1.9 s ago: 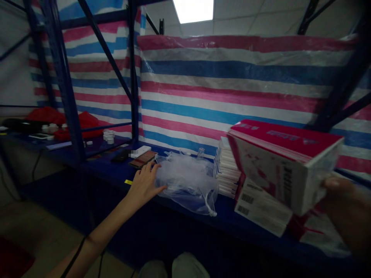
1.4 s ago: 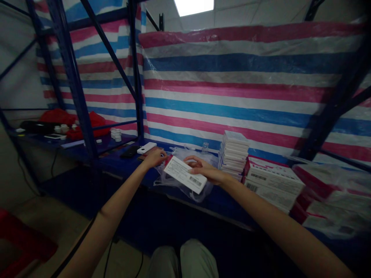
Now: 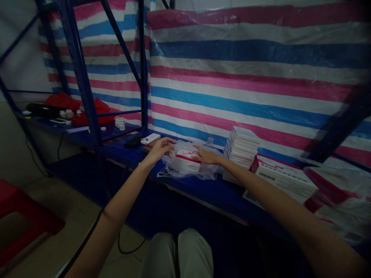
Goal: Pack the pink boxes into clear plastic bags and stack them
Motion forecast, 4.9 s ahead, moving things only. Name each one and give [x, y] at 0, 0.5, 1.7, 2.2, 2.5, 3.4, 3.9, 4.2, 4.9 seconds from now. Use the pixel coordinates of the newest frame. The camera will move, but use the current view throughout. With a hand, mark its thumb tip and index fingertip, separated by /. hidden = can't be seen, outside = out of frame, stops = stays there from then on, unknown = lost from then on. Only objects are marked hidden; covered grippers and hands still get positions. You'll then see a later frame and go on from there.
left hand: [176, 145]/[176, 143] [176, 137]/[176, 136] [178, 144]/[181, 139] [181, 145]/[185, 137] [201, 144]/[206, 141] [192, 150]/[193, 150] [190, 140]/[192, 146] [190, 149]/[195, 143] [172, 150]/[173, 151]
right hand: [193, 158]/[193, 146] [210, 163]/[205, 160] [214, 184]/[207, 173] [221, 171]/[222, 172] [203, 143]/[201, 134] [202, 139]/[197, 142] [200, 148]/[195, 148] [197, 149]/[193, 148] [209, 164]/[204, 165]

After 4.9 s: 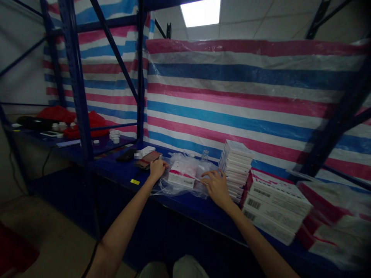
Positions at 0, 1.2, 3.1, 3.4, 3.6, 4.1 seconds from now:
pink and white box: [182, 175] [176, 173] [325, 190] [327, 187] stops
clear plastic bag: [183, 175] [180, 174] [323, 190] [327, 184] stops
right hand: [204, 179]/[199, 181] [185, 182]/[179, 161] [350, 180]/[350, 174] outside unknown

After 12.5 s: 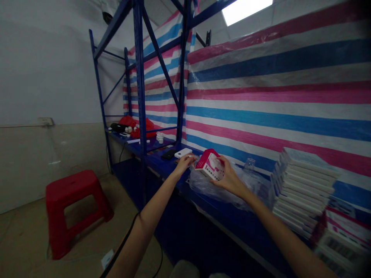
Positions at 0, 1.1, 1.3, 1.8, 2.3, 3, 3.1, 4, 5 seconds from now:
pink and white box: [209, 165] [219, 184] stops
clear plastic bag: [219, 181] [225, 184] [226, 183] [225, 180] [225, 182] [227, 183] [226, 182] [224, 180] [222, 179]
left hand: [195, 156]/[196, 160] [203, 171]/[201, 157] [209, 174]/[207, 158] [203, 167]/[200, 155] [221, 160]/[219, 160] [232, 174]/[227, 156] [228, 175]/[226, 164] [223, 167]/[222, 170] [217, 169]/[216, 168]
right hand: [212, 180]/[217, 158] [233, 183]/[232, 182] [237, 176]/[238, 181] [249, 169]/[241, 168] [226, 167]/[226, 157] [232, 162]/[224, 163] [234, 162]/[226, 162] [231, 162]/[223, 166] [224, 167]/[218, 169]

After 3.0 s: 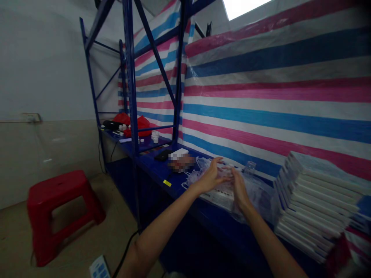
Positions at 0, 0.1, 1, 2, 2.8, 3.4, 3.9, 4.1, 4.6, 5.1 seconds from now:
pink and white box: [219, 194] [219, 194] [219, 194] [219, 194] [219, 194] [219, 194] [219, 194] [216, 190] [216, 189] [251, 175]
clear plastic bag: [225, 192] [225, 190] [222, 188] [219, 187] [216, 186] [216, 186] [217, 186] [219, 186] [220, 188] [239, 171]
left hand: [232, 181]/[226, 160] [226, 182]/[225, 169] [221, 172]/[220, 175] [215, 175]/[213, 173] [214, 174]/[216, 172] [209, 169]/[209, 169] [201, 169]/[200, 169] [203, 170]/[204, 161] [201, 184]/[201, 173] [204, 164]/[217, 161]
right hand: [232, 167]/[223, 168] [234, 167]/[225, 166] [230, 168]/[222, 171] [222, 173]/[215, 175] [220, 178]/[216, 175] [221, 178]/[214, 173] [227, 200]/[218, 192] [221, 206]/[220, 173] [218, 202]/[208, 172] [264, 200]/[245, 142]

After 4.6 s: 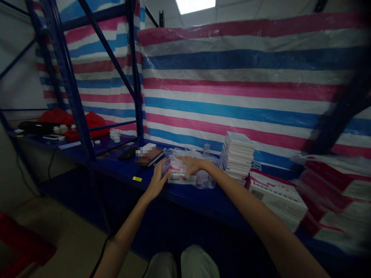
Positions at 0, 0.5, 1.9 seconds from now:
pink and white box: [181, 170] [197, 150] outside
clear plastic bag: [185, 169] [195, 151] outside
left hand: [169, 171]/[168, 161] [169, 152]/[180, 147] outside/[350, 163]
right hand: [185, 181]/[175, 160] [207, 165]/[196, 128] outside/[361, 132]

